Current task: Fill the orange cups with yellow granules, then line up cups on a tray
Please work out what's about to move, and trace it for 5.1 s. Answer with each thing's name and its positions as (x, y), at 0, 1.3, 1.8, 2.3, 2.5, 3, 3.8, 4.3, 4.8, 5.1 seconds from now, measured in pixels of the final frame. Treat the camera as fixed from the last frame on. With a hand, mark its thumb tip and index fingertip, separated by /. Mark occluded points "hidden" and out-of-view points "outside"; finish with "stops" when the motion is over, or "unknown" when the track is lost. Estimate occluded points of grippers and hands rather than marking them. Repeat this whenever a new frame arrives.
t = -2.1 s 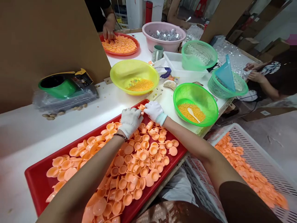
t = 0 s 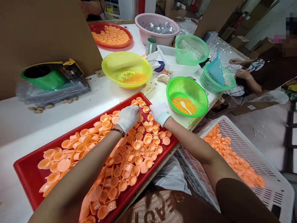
left hand: (138, 111)/(138, 112) (129, 117)/(130, 119) (129, 109)/(129, 112) (125, 113)/(123, 113) (122, 114)/(121, 114) (128, 109)/(127, 109) (135, 118)/(132, 118) (143, 127)/(144, 127) (144, 123)/(144, 123) (146, 119)/(146, 119)
right hand: (151, 111)/(152, 111) (143, 120)/(143, 122) (145, 116)/(144, 116) (137, 122)/(137, 122) (131, 110)/(132, 111) (139, 121)/(139, 121) (152, 116)/(153, 116) (155, 124)/(154, 124) (155, 124)/(158, 125) (158, 121)/(159, 121)

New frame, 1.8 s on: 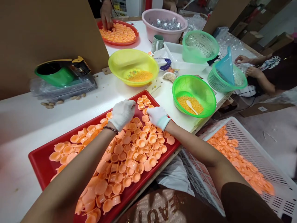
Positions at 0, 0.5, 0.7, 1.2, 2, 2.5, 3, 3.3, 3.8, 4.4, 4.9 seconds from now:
batch of small orange cups: (117, 155) (116, 155) (117, 155) (116, 154) (114, 150) (113, 148) (113, 148) (113, 149) stops
left hand: (134, 107)/(134, 110) (130, 111)/(128, 111) (127, 111)/(127, 112) (133, 107)/(132, 106) (140, 116)/(137, 116) (148, 125)/(149, 125) (149, 121)/(148, 121) (151, 117)/(151, 117) (146, 141)/(145, 138) (145, 120)/(143, 119) (137, 124)/(136, 123)
right hand: (150, 114)/(149, 114) (141, 120)/(142, 119) (136, 107)/(137, 108) (143, 119)/(144, 119) (157, 114)/(158, 114) (160, 123)/(158, 123) (160, 122)/(162, 123) (163, 120)/(164, 120) (159, 123)/(161, 123) (157, 128)/(155, 128) (165, 131)/(166, 132)

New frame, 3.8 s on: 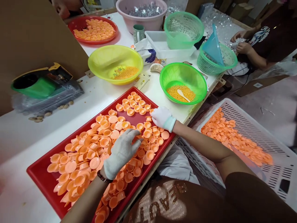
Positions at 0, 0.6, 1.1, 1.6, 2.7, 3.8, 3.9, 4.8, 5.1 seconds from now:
left hand: (140, 137)/(139, 135) (136, 117)/(135, 116) (129, 123)/(128, 121) (136, 119)/(135, 119) (161, 130)/(158, 130) (154, 129)/(153, 129) (153, 129)/(151, 129) (142, 154)/(141, 153) (128, 153)/(126, 160)
right hand: (151, 117)/(154, 117) (151, 122)/(149, 123) (158, 124)/(160, 125) (151, 137)/(153, 132) (162, 120)/(167, 118) (167, 142)/(167, 142) (163, 146)/(163, 146) (154, 135)/(154, 136) (150, 142)/(152, 141)

